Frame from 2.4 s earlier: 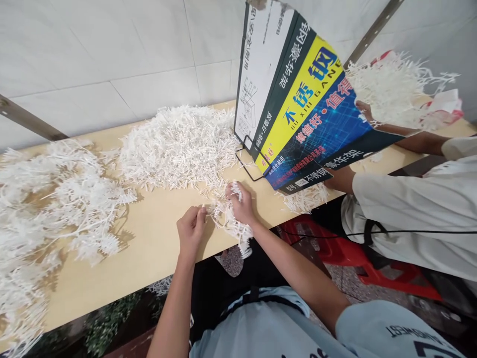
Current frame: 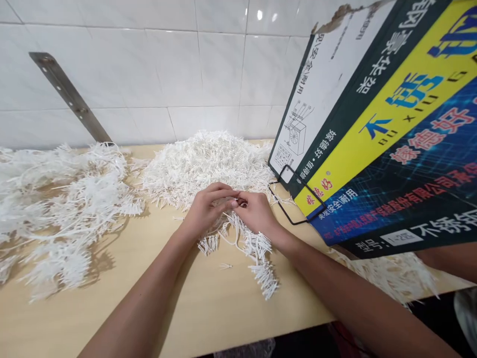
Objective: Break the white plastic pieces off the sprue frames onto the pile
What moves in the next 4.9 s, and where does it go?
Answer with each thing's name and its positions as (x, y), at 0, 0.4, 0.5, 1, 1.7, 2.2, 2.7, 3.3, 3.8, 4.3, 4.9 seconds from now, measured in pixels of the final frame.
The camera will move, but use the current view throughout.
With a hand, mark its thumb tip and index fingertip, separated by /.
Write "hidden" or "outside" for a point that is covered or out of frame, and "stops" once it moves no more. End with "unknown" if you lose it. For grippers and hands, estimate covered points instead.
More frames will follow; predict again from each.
white plastic sprue frame with pieces: (240, 239) (240, 237) (241, 238) (244, 239) (252, 232) (256, 236) (253, 235) (252, 237) (249, 229) (250, 236) (258, 230)
left hand: (237, 201)/(239, 198) (238, 205)/(236, 198) (237, 205)/(234, 200) (233, 197)/(228, 203) (241, 201)/(237, 202) (238, 214)/(224, 225) (230, 193)/(231, 204) (237, 195)/(226, 212) (213, 184)/(218, 180) (235, 193)/(227, 205) (231, 183)/(232, 201)
right hand: (230, 202)/(228, 203) (231, 202)/(229, 203) (230, 202)/(229, 204) (226, 207)/(237, 214) (239, 200)/(251, 208) (237, 209)/(248, 216) (240, 200)/(248, 209) (235, 196)/(241, 208) (242, 192)/(243, 204) (235, 196)/(236, 206) (245, 186)/(248, 196)

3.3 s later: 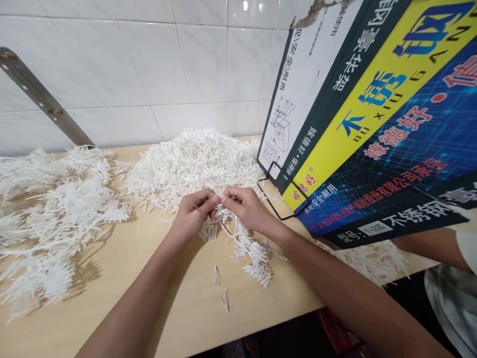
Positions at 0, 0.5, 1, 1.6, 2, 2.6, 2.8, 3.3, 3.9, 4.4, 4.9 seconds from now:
white plastic sprue frame with pieces: (240, 237) (237, 229) (238, 236) (245, 230) (243, 232) (241, 233) (242, 233) (252, 226) (245, 213) (229, 221) (241, 232)
left hand: (224, 196)/(214, 214) (200, 187)/(205, 182) (222, 195)/(215, 206) (217, 185)/(220, 202) (222, 191)/(214, 210) (173, 179)/(181, 182) (210, 192)/(217, 182) (240, 204)/(234, 199) (217, 194)/(223, 195) (193, 184)/(197, 185) (223, 199)/(224, 191)
right hand: (222, 197)/(229, 209) (228, 194)/(230, 205) (222, 198)/(224, 207) (232, 187)/(235, 197) (229, 192)/(236, 204) (238, 193)/(243, 207) (236, 184)/(234, 194) (246, 176)/(245, 186) (247, 176)/(239, 179) (248, 177)/(232, 184) (240, 182)/(229, 188)

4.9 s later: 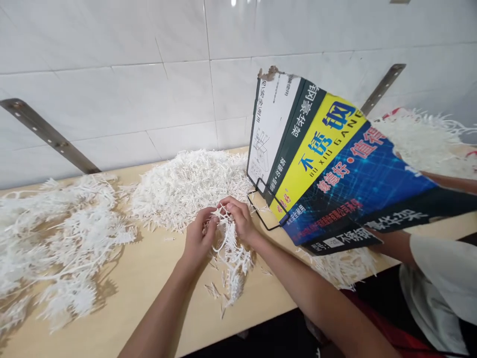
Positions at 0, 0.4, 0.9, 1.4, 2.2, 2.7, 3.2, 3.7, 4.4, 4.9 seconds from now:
white plastic sprue frame with pieces: (230, 247) (223, 256) (227, 248) (230, 245) (231, 251) (223, 250) (219, 250) (219, 255) (224, 260) (223, 255)
left hand: (215, 218)/(215, 210) (203, 211)/(212, 208) (217, 218)/(216, 208) (220, 215)/(217, 201) (222, 221)/(219, 204) (221, 221)/(209, 198) unknown
right hand: (228, 203)/(219, 208) (210, 222)/(211, 219) (229, 194)/(226, 198) (219, 204)/(222, 208) (238, 190)/(232, 193) (220, 216)/(210, 212) (219, 212)/(217, 213) (231, 198)/(229, 196) (226, 199)/(225, 205) (216, 213)/(215, 214)

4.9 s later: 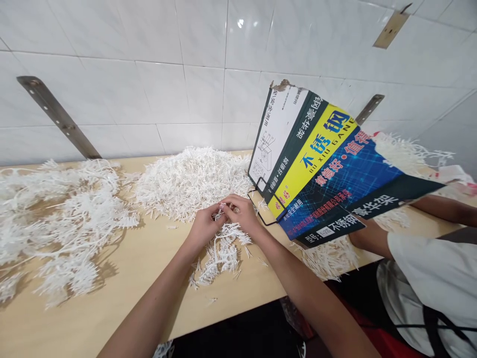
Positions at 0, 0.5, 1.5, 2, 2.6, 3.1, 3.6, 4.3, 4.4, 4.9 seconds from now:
white plastic sprue frame with pieces: (225, 245) (224, 232) (219, 230) (221, 236) (220, 238) (222, 241) (230, 246) (233, 245) (239, 257) (220, 238)
left hand: (226, 214)/(227, 215) (216, 202)/(212, 194) (214, 199)/(218, 188) (221, 206)/(220, 203) (221, 208)/(216, 219) (221, 211)/(213, 223) (216, 201)/(218, 209) (222, 215)/(216, 226) (217, 218)/(212, 228) (214, 199)/(220, 200)
right hand: (222, 205)/(220, 206) (231, 197)/(224, 199) (220, 208)/(229, 219) (222, 207)/(231, 218) (219, 209)/(228, 218) (219, 211)/(226, 218) (223, 213)/(230, 220) (228, 215)/(233, 221) (233, 214)/(238, 223) (220, 206)/(223, 215)

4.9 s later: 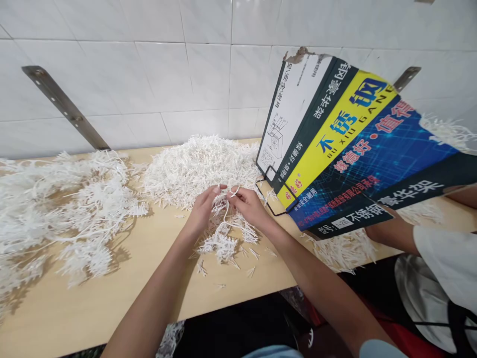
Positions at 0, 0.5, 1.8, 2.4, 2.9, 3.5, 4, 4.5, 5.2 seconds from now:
white plastic sprue frame with pieces: (227, 228) (230, 234) (231, 220) (231, 228) (227, 237) (228, 239) (229, 236) (229, 232) (231, 240)
left hand: (221, 188)/(227, 189) (229, 201)/(223, 207) (228, 196)/(228, 191) (218, 187)/(225, 205) (215, 189)/(209, 214) (219, 189)/(213, 211) (204, 184)/(201, 203) (196, 182)/(202, 192) (231, 193)/(231, 209)
right hand: (227, 195)/(231, 204) (226, 196)/(233, 206) (241, 192)/(228, 188) (229, 196)/(225, 196) (219, 199)/(225, 217) (218, 203)/(227, 217) unknown

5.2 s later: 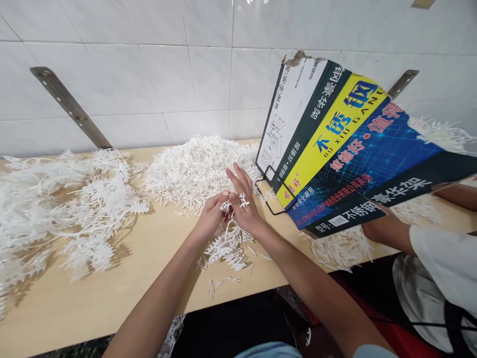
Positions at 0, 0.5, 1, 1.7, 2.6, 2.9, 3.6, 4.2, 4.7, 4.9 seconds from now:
white plastic sprue frame with pieces: (230, 236) (232, 236) (227, 230) (234, 241) (236, 246) (241, 233) (241, 231) (244, 226) (248, 199) (261, 197)
left hand: (231, 190)/(230, 206) (224, 192)/(222, 199) (221, 190)/(224, 194) (221, 188)/(216, 211) (224, 186)/(211, 210) (215, 182)/(207, 207) (226, 194)/(220, 210) (195, 181)/(192, 177) (190, 184)/(195, 182) (212, 195)/(219, 181)
right hand: (232, 194)/(227, 168) (221, 203)/(219, 177) (222, 190)/(222, 201) (221, 211)/(220, 216) (220, 216)/(230, 225) (234, 201)/(245, 210) (225, 200)/(228, 209) (240, 187)/(244, 195) (285, 157)/(259, 174) (372, 141)/(273, 151)

